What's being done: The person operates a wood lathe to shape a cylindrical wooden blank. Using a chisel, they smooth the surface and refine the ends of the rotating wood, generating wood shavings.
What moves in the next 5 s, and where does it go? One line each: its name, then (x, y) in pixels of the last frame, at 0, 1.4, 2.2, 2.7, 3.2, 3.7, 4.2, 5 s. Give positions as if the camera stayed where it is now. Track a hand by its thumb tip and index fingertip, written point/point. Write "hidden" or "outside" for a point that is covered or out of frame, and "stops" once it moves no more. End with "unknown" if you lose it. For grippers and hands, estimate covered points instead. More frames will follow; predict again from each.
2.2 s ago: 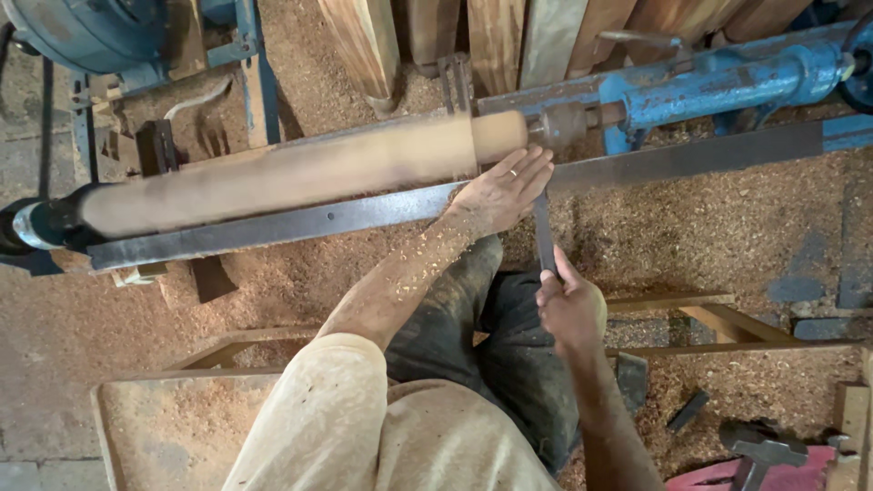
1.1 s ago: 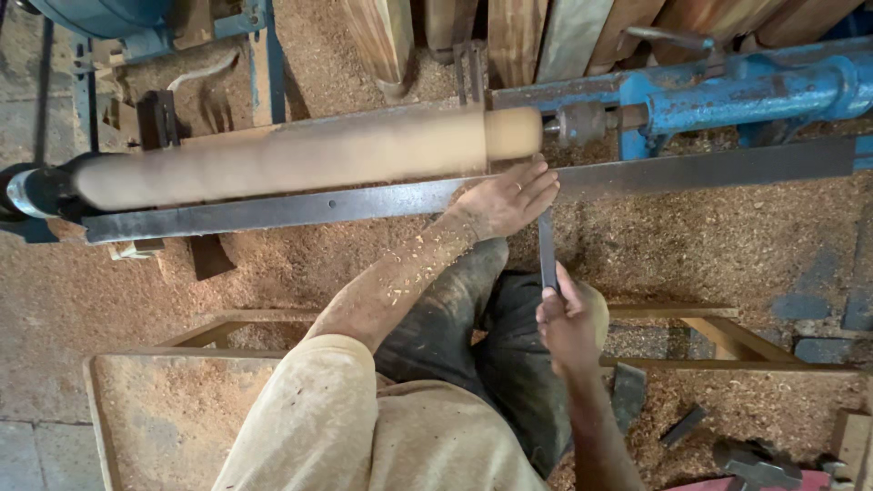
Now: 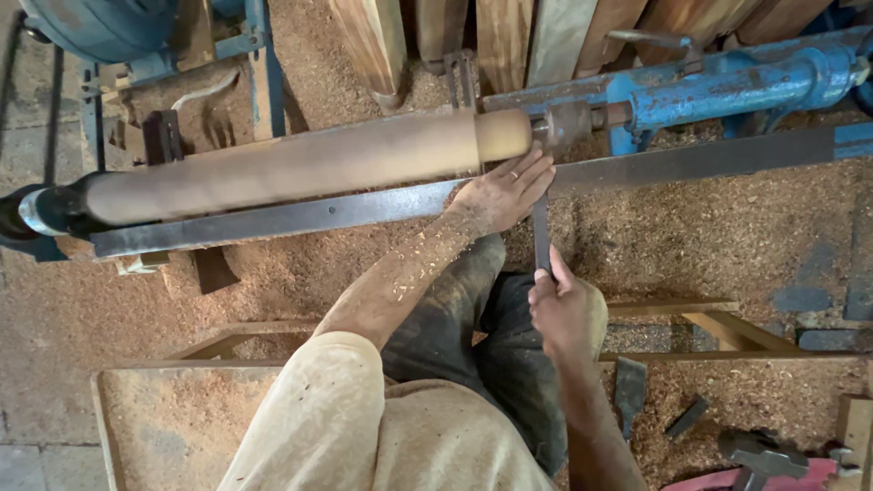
flat steel turning chisel: (540, 232) (524, 246) (524, 237) (517, 239) (527, 242) (528, 239) stops
left hand: (533, 200)/(548, 166) (504, 214)/(528, 195) (506, 207)/(523, 182) (501, 203)/(524, 182) stops
right hand: (540, 275)/(547, 247) (528, 289)/(520, 283) (527, 281)/(534, 248) (515, 279)/(527, 249) (526, 278)/(535, 245) (532, 276)/(535, 243) (523, 273)/(531, 240) (525, 273)/(534, 241)

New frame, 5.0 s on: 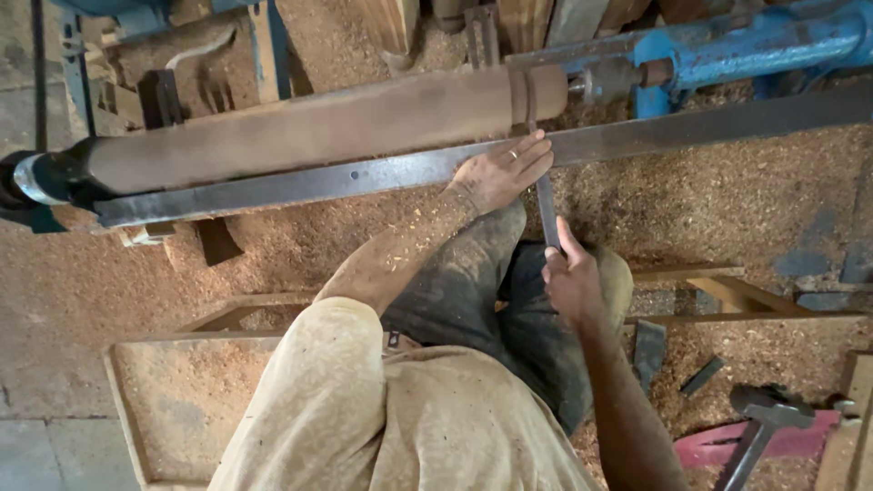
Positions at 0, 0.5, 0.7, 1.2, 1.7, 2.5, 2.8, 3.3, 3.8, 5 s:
right hand: (548, 253)/(556, 221) (558, 245)/(564, 210) (559, 248)/(562, 214) (562, 246)/(564, 212) (558, 242)/(563, 209) (528, 255)/(543, 220) (539, 250)/(552, 216) (553, 246)/(562, 210) (560, 240)/(565, 204) (562, 249)/(565, 214)

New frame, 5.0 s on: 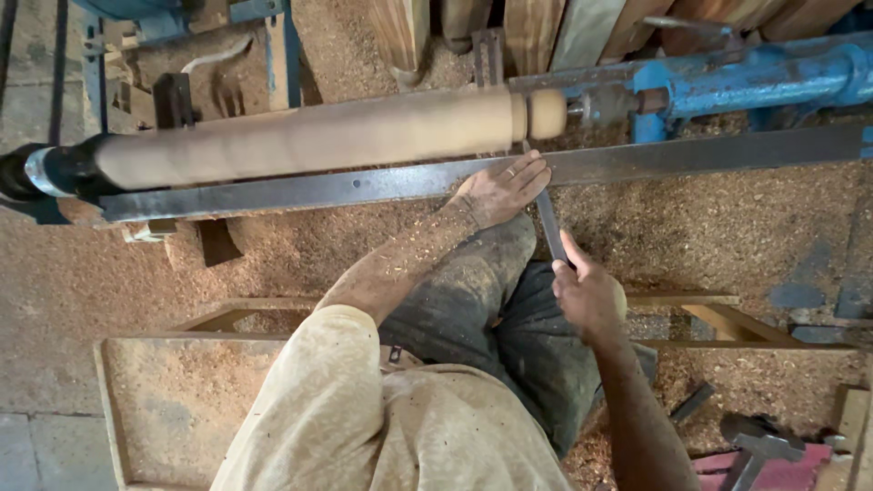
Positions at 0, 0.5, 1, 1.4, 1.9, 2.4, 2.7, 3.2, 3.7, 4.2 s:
flat steel turning chisel: (551, 229) (550, 227) (550, 227) (549, 227) (533, 234) (540, 228) (534, 229) (535, 232) (541, 230) (550, 227)
right hand: (556, 267)/(562, 233) (554, 264)/(562, 231) (553, 262)/(561, 229) (551, 257)/(558, 225) (530, 269)/(544, 239) (538, 261)/(549, 232) (530, 268)/(546, 239) (531, 265)/(546, 235) (538, 262)/(548, 231) (554, 260)/(560, 228)

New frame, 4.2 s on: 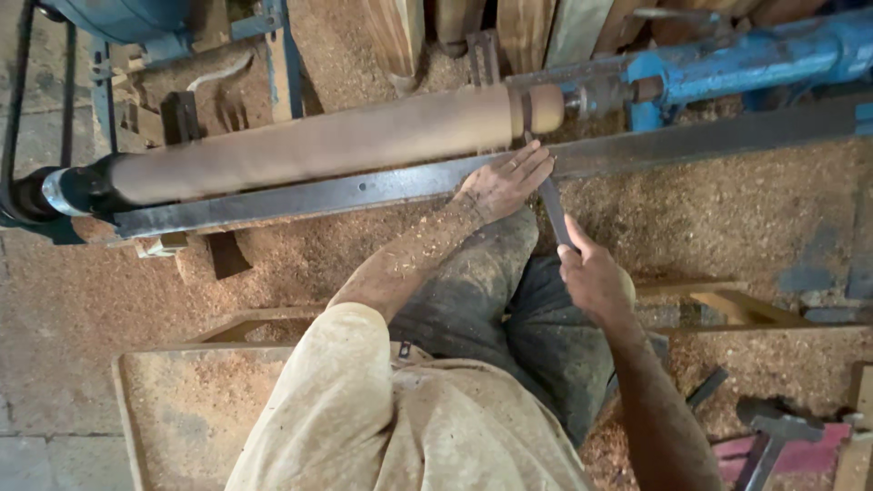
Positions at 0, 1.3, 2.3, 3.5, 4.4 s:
flat steel turning chisel: (557, 218) (547, 235) (550, 223) stops
left hand: (526, 181)/(547, 160) (530, 227)/(554, 212) (530, 195)/(548, 173) stops
right hand: (563, 250)/(568, 218) (547, 279)/(548, 254) (555, 267)/(560, 235) (554, 266)/(559, 233) (551, 263)/(556, 229)

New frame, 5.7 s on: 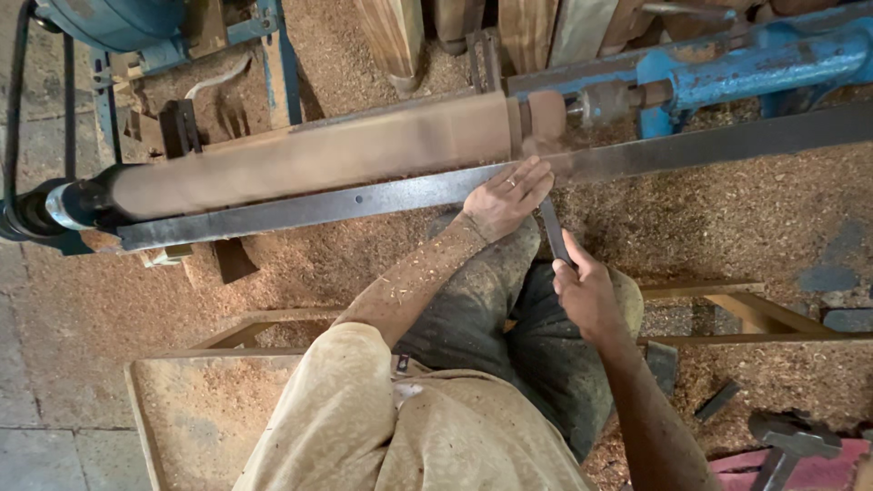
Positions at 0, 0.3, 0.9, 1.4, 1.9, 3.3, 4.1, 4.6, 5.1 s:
flat steel turning chisel: (552, 228) (554, 229) (553, 231) (552, 228) (594, 219) (560, 224) (568, 224) (566, 224) (553, 230)
left hand: (529, 197)/(548, 177) (529, 199)/(548, 181) (533, 195)/(549, 173) (529, 197)/(548, 171) (513, 240)/(540, 211) (542, 187)/(560, 168) (536, 192)/(556, 172) (541, 189)/(562, 165) (540, 194)/(563, 176)
right hand: (554, 266)/(560, 232) (554, 267)/(560, 233) (552, 266)/(559, 232) (552, 262)/(558, 227) (589, 261)/(599, 234) (558, 265)/(567, 233) (569, 262)/(577, 231) (568, 260)/(574, 229) (543, 268)/(556, 239)

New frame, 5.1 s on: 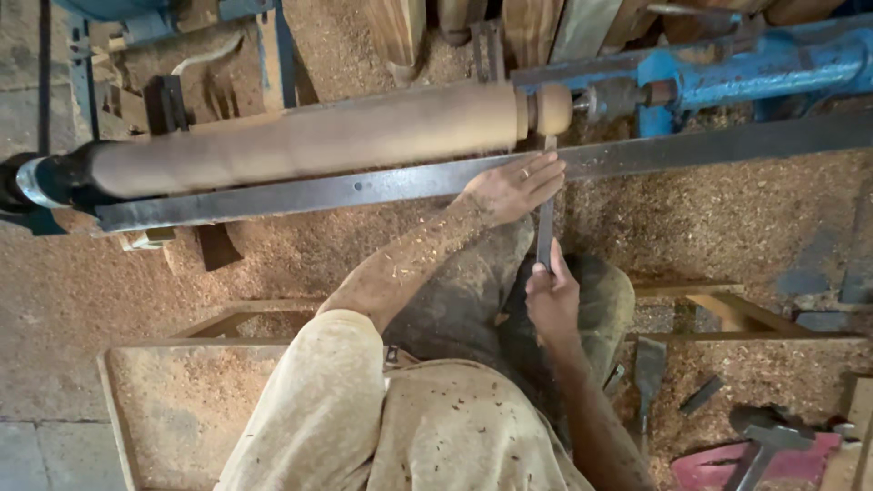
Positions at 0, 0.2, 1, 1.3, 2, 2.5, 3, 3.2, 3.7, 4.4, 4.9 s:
flat steel turning chisel: (546, 229) (548, 228) (539, 224) (546, 227) (559, 218) (561, 219) (546, 220) (547, 217) (546, 214) (551, 210) (554, 213)
left hand: (534, 192)/(558, 175) (533, 191)/(559, 172) (527, 189)/(554, 171) (526, 193)/(552, 171) (522, 185)/(550, 163) (533, 189)/(561, 163) (538, 187)/(565, 164) (541, 184)/(567, 161) (543, 179)/(566, 155) stops
right hand: (535, 267)/(548, 238) (542, 270)/(554, 239) (528, 271)/(542, 238) (541, 269)/(551, 236) (571, 258)/(575, 223) (567, 264)/(569, 231) (538, 268)/(549, 239) (537, 263)/(549, 235) (535, 257)/(547, 230) (542, 249)/(552, 219) (548, 251)/(558, 222)

